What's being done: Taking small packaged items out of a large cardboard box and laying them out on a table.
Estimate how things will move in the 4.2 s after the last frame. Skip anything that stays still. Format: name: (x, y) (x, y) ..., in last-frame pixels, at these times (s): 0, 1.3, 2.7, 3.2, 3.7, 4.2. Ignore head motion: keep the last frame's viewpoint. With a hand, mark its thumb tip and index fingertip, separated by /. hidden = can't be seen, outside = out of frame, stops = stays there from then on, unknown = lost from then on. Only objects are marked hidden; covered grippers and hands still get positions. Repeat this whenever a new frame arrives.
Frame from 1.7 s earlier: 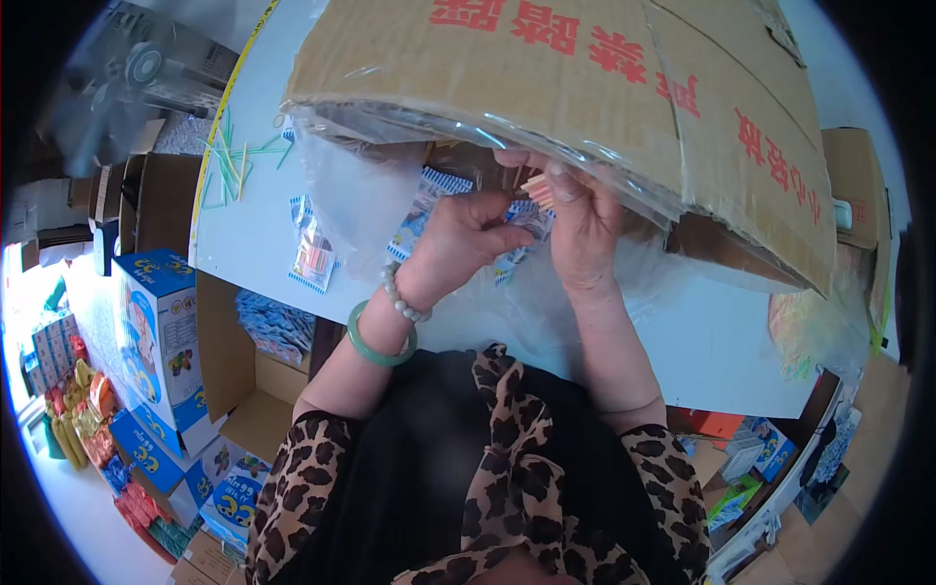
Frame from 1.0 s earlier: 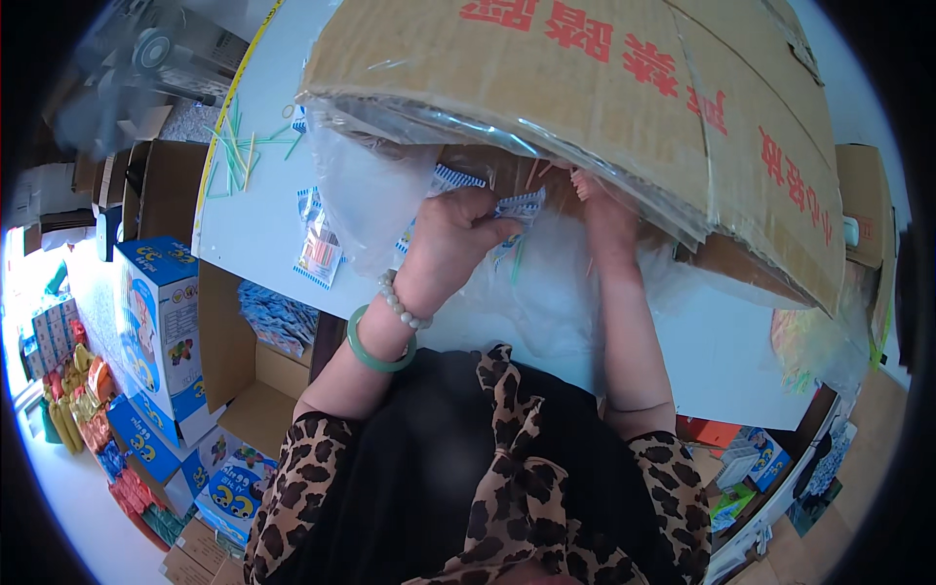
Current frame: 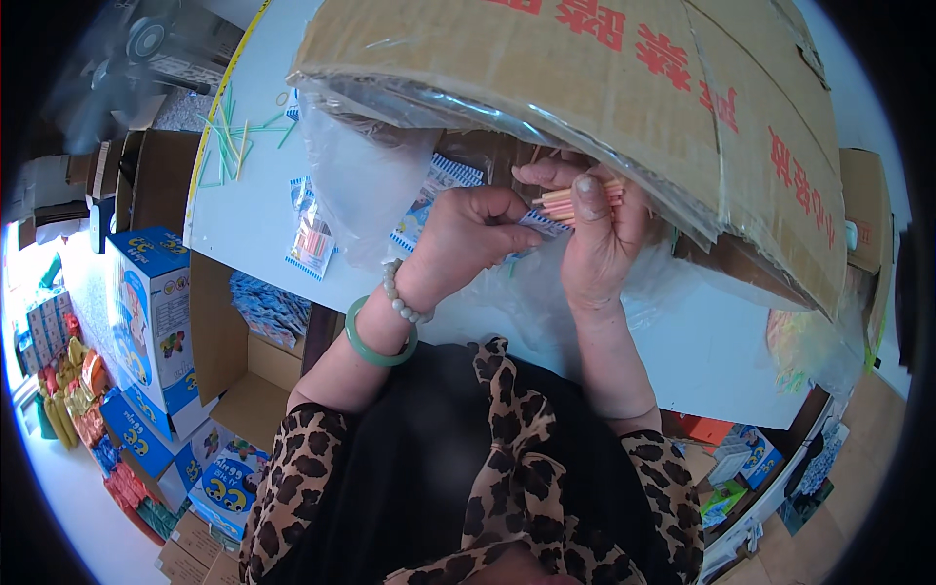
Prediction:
blue and white candy packet: (538, 230) (538, 235) (381, 279) (320, 183) (309, 204) (309, 204)
blue and white candy packet: (433, 197) (433, 197) (433, 197) (443, 205) (483, 257) (509, 220)
left hand: (537, 240)/(526, 232) (543, 244)/(538, 233) (377, 276)/(378, 272) (318, 176)/(308, 168) (462, 233)/(441, 200) (505, 211)/(509, 203)
right hand: (578, 186)/(581, 158) (588, 195)/(592, 180) (475, 277)/(478, 273) (456, 203)/(490, 203) (512, 230)/(515, 223) (541, 65)/(558, 14)

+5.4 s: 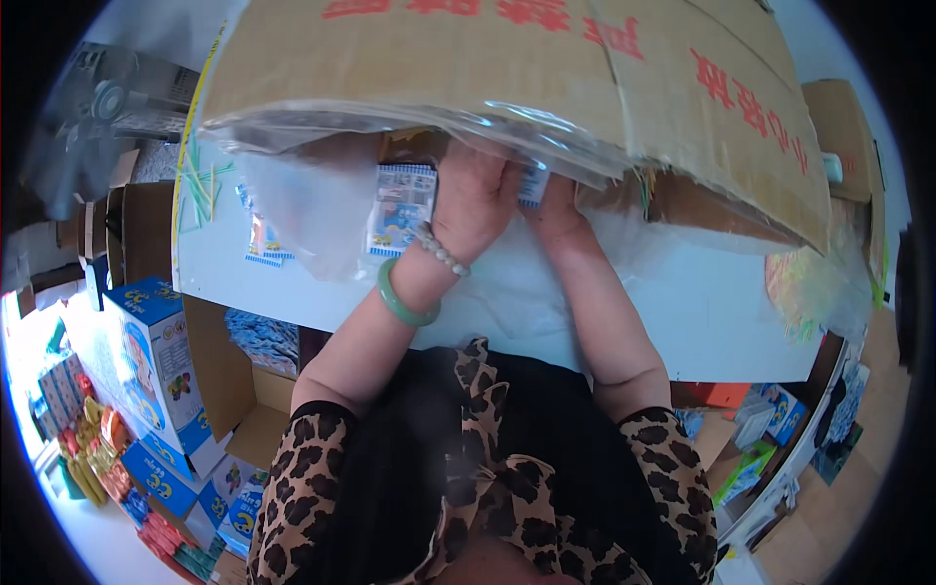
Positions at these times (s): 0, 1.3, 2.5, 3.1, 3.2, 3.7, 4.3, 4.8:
blue and white candy packet: (529, 183) (455, 159) (480, 187) (493, 219) (495, 220) (479, 203) (496, 215) (498, 225)
bunch of pink candy sticks: hidden (553, 123) hidden hidden hidden hidden (529, 192) (524, 175)
left hand: (510, 169)/(515, 144) (452, 144)/(459, 123) (472, 171)/(480, 154) (505, 207)/(495, 192) (501, 209)/(494, 192) (469, 191)/(468, 166) (490, 204)/(487, 203) (506, 206)/(491, 215)
right hand: (503, 156)/(504, 141) (532, 123)/(532, 120) (541, 168)/(532, 150) (509, 171)/(505, 149) (496, 174)/(496, 154) (532, 146)/(536, 128) (528, 170)/(513, 159) (525, 175)/(512, 151)

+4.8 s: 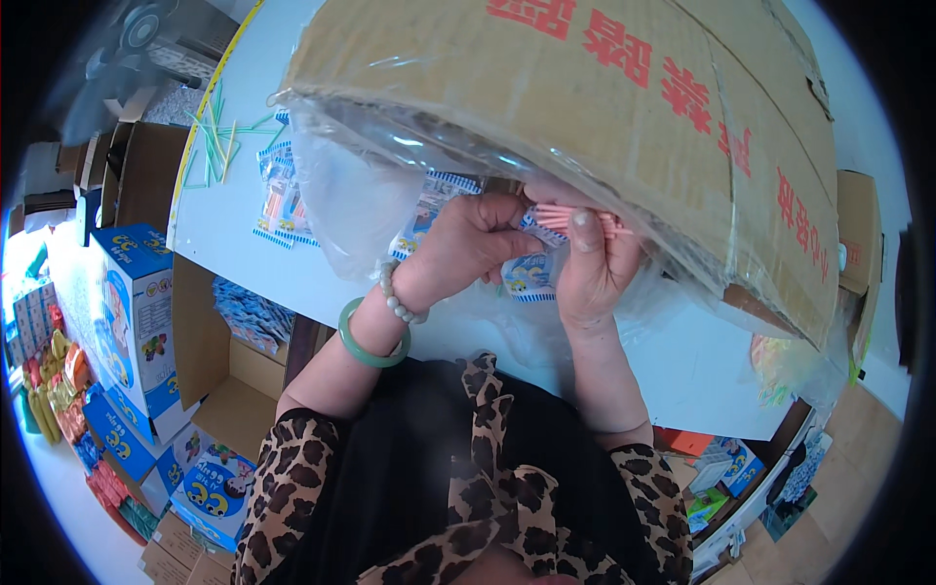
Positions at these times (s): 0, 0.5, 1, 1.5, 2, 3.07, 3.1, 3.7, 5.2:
blue and white candy packet: (532, 260) (533, 267) (523, 253) (493, 269) (286, 219) (290, 182) (291, 183) (334, 176) (290, 218)
blue and white candy packet: (430, 209) (430, 209) (430, 209) (430, 209) (430, 209) (443, 229) (443, 228) (446, 226) (485, 238)
bunch of pink candy sticks: (573, 221) (576, 213) (520, 265) hidden hidden hidden hidden hidden hidden
left hand: (540, 241)/(523, 246) (546, 247)/(552, 229) (524, 225)/(543, 217) (478, 286)/(488, 270) (285, 208)/(287, 199) (309, 194)/(277, 191) (304, 194)/(274, 194) (335, 195)/(297, 176) (486, 213)/(492, 218)
right hand: (576, 222)/(566, 192) (548, 223)/(537, 209) (552, 225)/(540, 188) (512, 284)/(506, 264) (485, 232)/(498, 222) (470, 215)/(491, 213) (470, 215)/(491, 213) (469, 215)/(490, 213) (532, 198)/(529, 189)

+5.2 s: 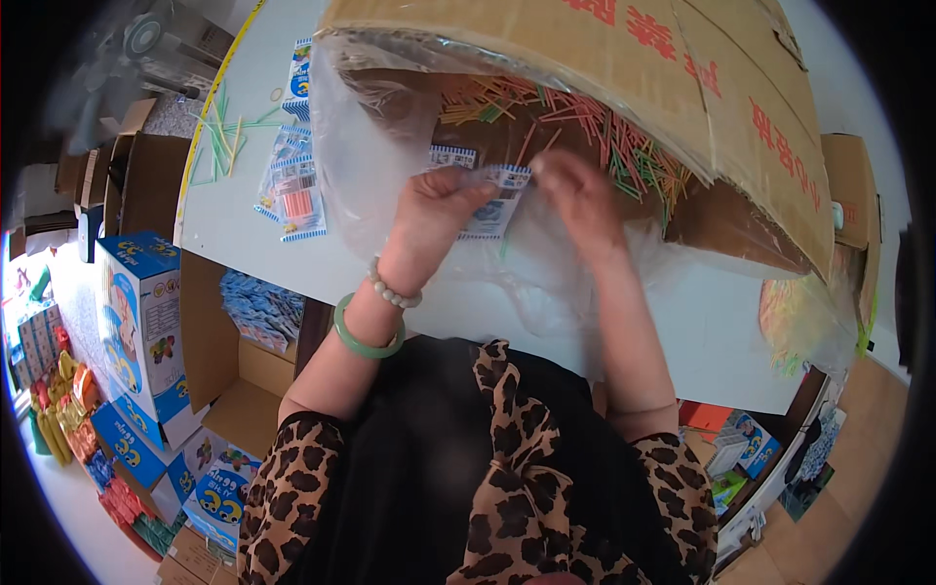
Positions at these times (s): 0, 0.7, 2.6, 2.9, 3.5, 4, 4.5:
blue and white candy packet: (493, 202) (462, 185) (537, 159) (532, 165) (553, 184) stops
bunch of pink candy sticks: hidden hidden hidden hidden (547, 171) (561, 190) (559, 186)
left hand: (491, 185)/(497, 190) (476, 190)/(478, 191) (508, 175)/(510, 174) (509, 197)/(492, 197) (526, 219)/(496, 210) (518, 222)/(496, 213) (513, 218)/(512, 199)
right hand: (534, 171)/(531, 164) (594, 86)/(617, 65) (551, 158)/(541, 144) (574, 165)/(568, 153) (569, 161)/(546, 156) (580, 166)/(563, 159) (586, 169)/(571, 162)

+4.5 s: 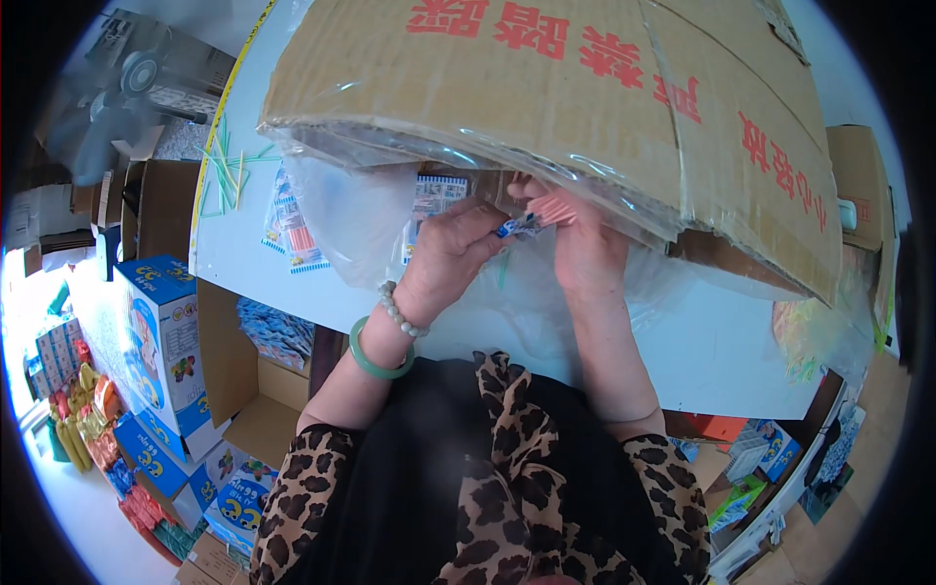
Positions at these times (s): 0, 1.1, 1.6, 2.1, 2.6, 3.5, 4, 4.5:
blue and white candy packet: (516, 228) (526, 232) (531, 227) (521, 213) (527, 208) (313, 188) (312, 235) (312, 235)
blue and white candy packet: (434, 202) (434, 202) (434, 202) (434, 202) (434, 202) (443, 217) (465, 218) (472, 224)
bunch of pink candy sticks: (553, 209) (552, 206) (570, 212) (534, 209) (517, 231) hidden hidden hidden
left hand: (509, 243)/(506, 224) (520, 249)/(515, 237) (521, 243)/(519, 232) (521, 223)/(532, 209) (508, 215)/(524, 204) (328, 204)/(323, 191) (409, 299)/(397, 282) (468, 228)/(479, 213)
right hand: (580, 190)/(564, 184) (562, 191)/(553, 170) (554, 199)/(559, 194) (542, 200)/(517, 177) (538, 220)/(539, 189) (456, 220)/(492, 213) (494, 217)/(503, 219) (536, 156)/(548, 140)

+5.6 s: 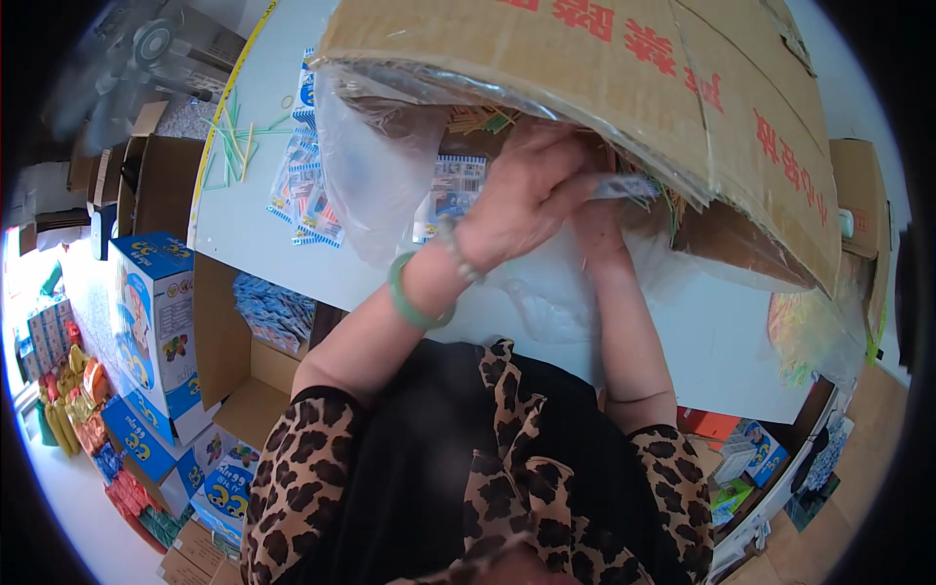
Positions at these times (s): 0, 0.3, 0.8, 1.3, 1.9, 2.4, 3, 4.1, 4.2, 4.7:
blue and white candy packet: (620, 187) (613, 186) (544, 213) (524, 209) (517, 203) (518, 207) (535, 214) (517, 237) (500, 254) (379, 271)
bunch of pink candy sticks: hidden hidden (577, 165) (583, 175) (590, 189) (580, 181) (557, 173) (527, 223) (516, 236) hidden
left hand: (576, 183)/(583, 169) (591, 182)/(598, 169) (539, 216)/(549, 193) (515, 191)/(522, 190) (508, 190)/(497, 200) (513, 202)/(504, 203) (526, 207)/(514, 206) (492, 230)/(513, 220) (483, 257)/(497, 245) (359, 254)/(372, 254)
right hand: (558, 158)/(561, 141) (543, 162)/(548, 149) (567, 162)/(562, 162) (555, 166)/(549, 163) (587, 174)/(579, 163) (585, 181)/(575, 158) (571, 168)/(573, 146) (531, 247)/(526, 218) (520, 252)/(512, 234) (431, 270)/(434, 257)

